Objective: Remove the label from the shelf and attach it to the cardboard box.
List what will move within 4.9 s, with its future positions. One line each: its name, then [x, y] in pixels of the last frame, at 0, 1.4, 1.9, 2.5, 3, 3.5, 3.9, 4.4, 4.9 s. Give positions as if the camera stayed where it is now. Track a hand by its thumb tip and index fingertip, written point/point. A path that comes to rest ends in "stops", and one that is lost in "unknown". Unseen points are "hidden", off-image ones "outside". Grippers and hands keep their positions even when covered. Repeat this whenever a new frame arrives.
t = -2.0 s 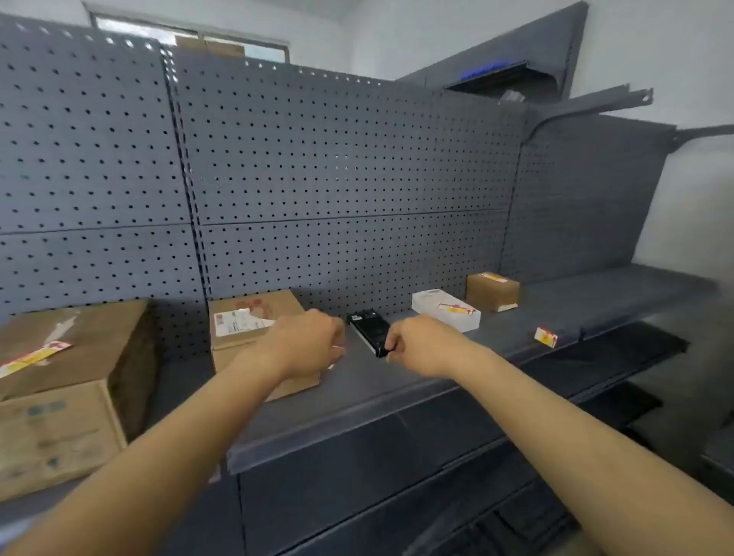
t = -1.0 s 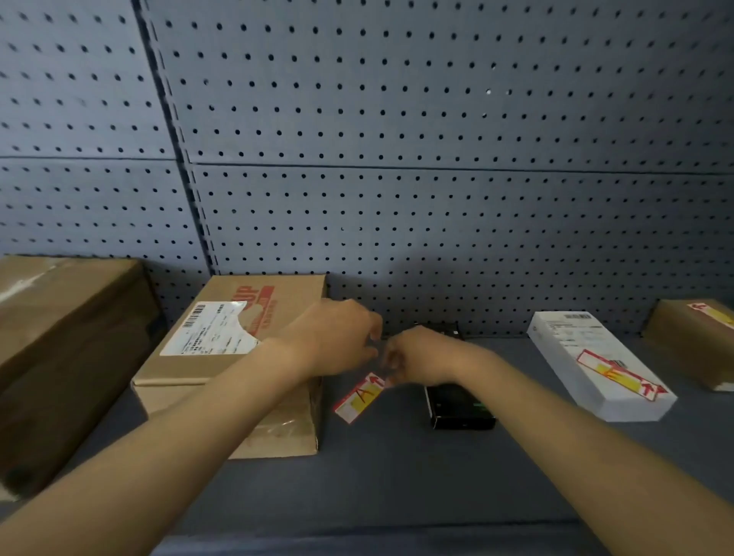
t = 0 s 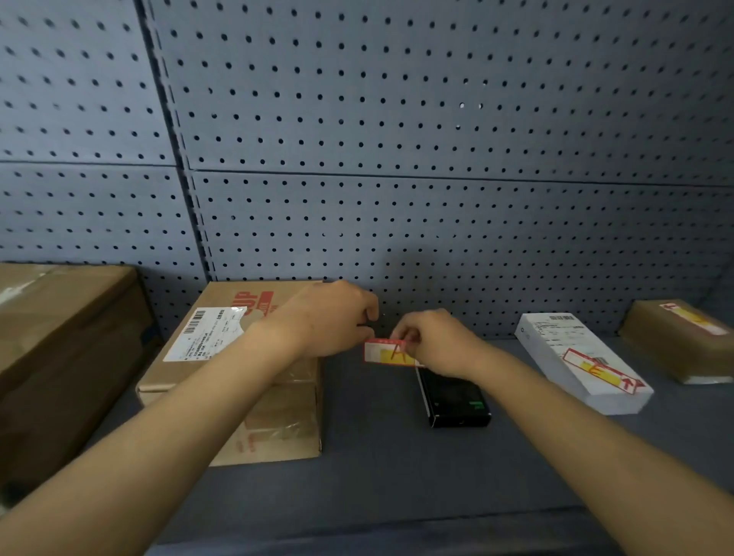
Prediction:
red and yellow label marked A: [390, 352] outside outside outside outside outside hidden hidden hidden
right hand: [405, 346]/[392, 341] outside outside outside outside outside outside unknown

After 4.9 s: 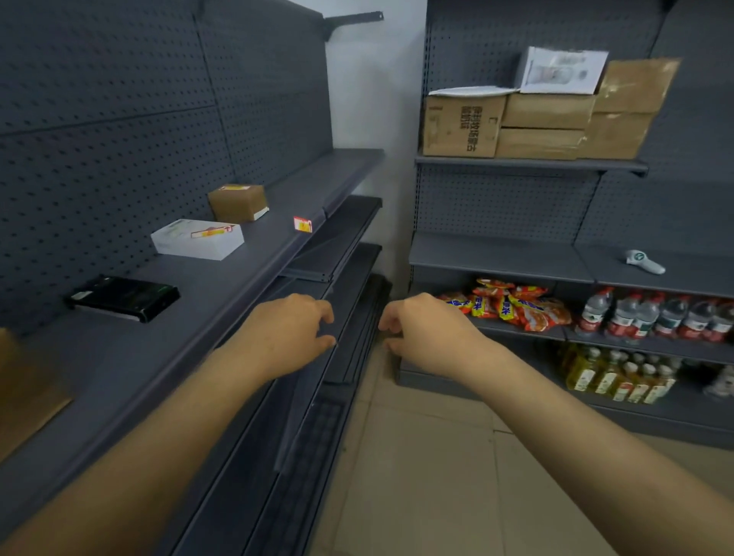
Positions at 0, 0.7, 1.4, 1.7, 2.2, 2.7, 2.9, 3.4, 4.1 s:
red and yellow label marked B: [303, 225] [303, 225] [301, 228] [300, 224] [282, 217] [216, 313] [175, 447] outside outside
left hand: [338, 333]/[336, 313] [323, 222]/[318, 219] [287, 218]/[274, 217] [286, 216]/[275, 216] [276, 222]/[265, 222] [224, 326]/[196, 336] [215, 488]/[183, 519] unknown
right hand: [383, 340]/[380, 325] [355, 224]/[351, 221] [303, 215]/[298, 217] [301, 214]/[298, 217] [285, 207]/[282, 209] [226, 282]/[216, 292] [190, 397]/[177, 418] outside outside

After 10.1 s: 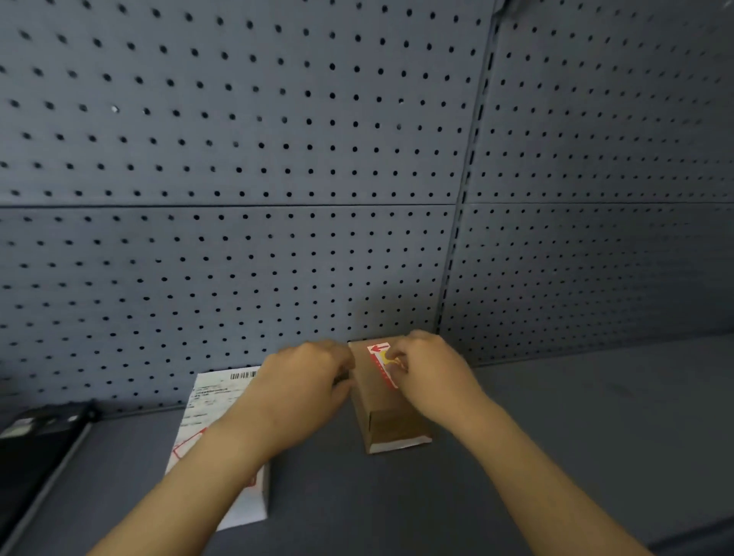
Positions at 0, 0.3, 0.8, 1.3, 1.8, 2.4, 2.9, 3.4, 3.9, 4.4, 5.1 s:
red and yellow label marked C: [385, 362] [376, 354] [372, 390] [311, 387] outside hidden outside outside outside outside outside
left hand: [355, 371]/[356, 365] [346, 363]/[347, 355] [350, 362]/[353, 354] [287, 381]/[291, 375] outside unknown
right hand: [387, 358]/[384, 349] [376, 356]/[380, 356] [368, 397]/[376, 393] [337, 379]/[315, 381] outside unknown

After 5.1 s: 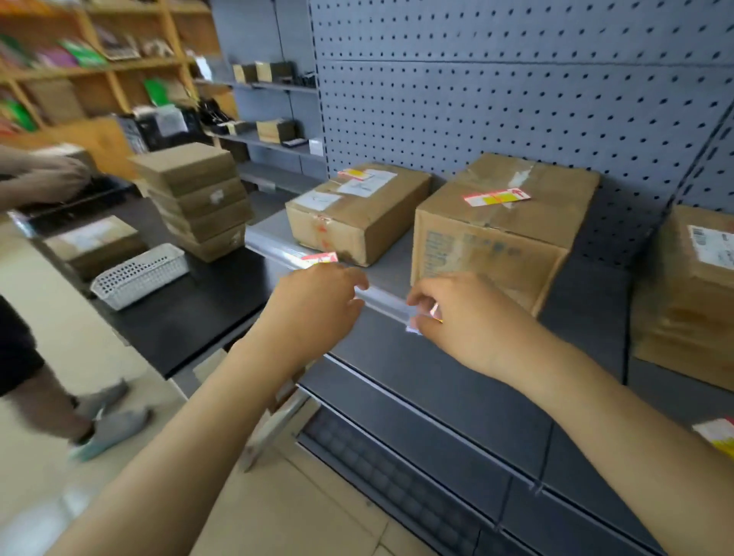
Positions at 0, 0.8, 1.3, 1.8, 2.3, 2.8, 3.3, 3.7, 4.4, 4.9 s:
red and yellow label marked D: [354, 174] [354, 174] [349, 172] [349, 167] [394, 147] [580, 335] outside hidden outside outside
left hand: [363, 291]/[369, 279] [302, 168]/[309, 166] [319, 152]/[329, 152] [329, 154]/[337, 155] [369, 147]/[379, 151] [537, 306]/[558, 307] outside outside outside outside
right hand: [408, 312]/[405, 298] [334, 178]/[341, 173] [343, 166]/[350, 170] [354, 158]/[354, 162] [388, 139]/[392, 139] [574, 347]/[583, 322] unknown

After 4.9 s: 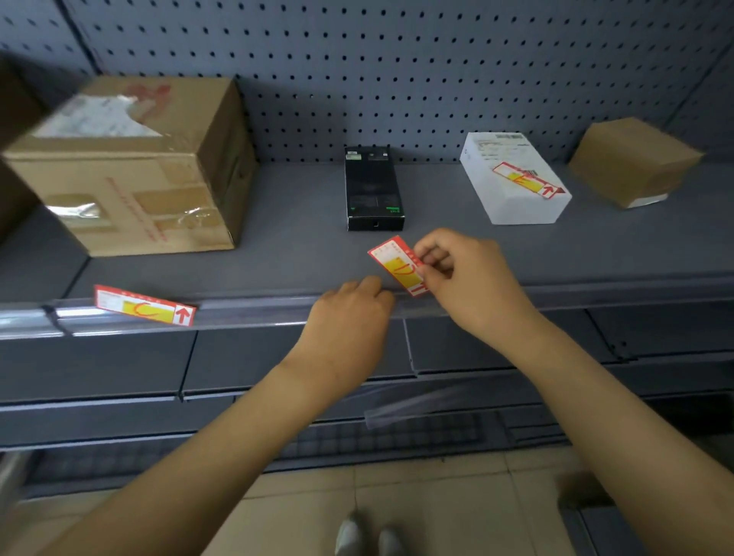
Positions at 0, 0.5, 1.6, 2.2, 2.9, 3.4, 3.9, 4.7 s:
red and yellow label marked D: [400, 266] [405, 262] [405, 300] [406, 294] stops
red and yellow label marked E: [528, 180] [528, 180] [528, 180] [528, 180] [517, 177] [531, 165] [561, 230] [576, 263]
left hand: [356, 352]/[371, 328] [363, 365]/[381, 332] [379, 300]/[396, 287] [466, 202]/[474, 192] [507, 151]/[507, 146] [506, 173]/[507, 166] [527, 238]/[526, 231] [548, 300]/[557, 280]
right hand: [422, 265]/[411, 258] [424, 260]/[418, 253] [405, 286]/[388, 283] [515, 221]/[501, 210] [515, 180]/[519, 174] [545, 167]/[533, 172] [576, 227]/[559, 226] [588, 266]/[581, 256]

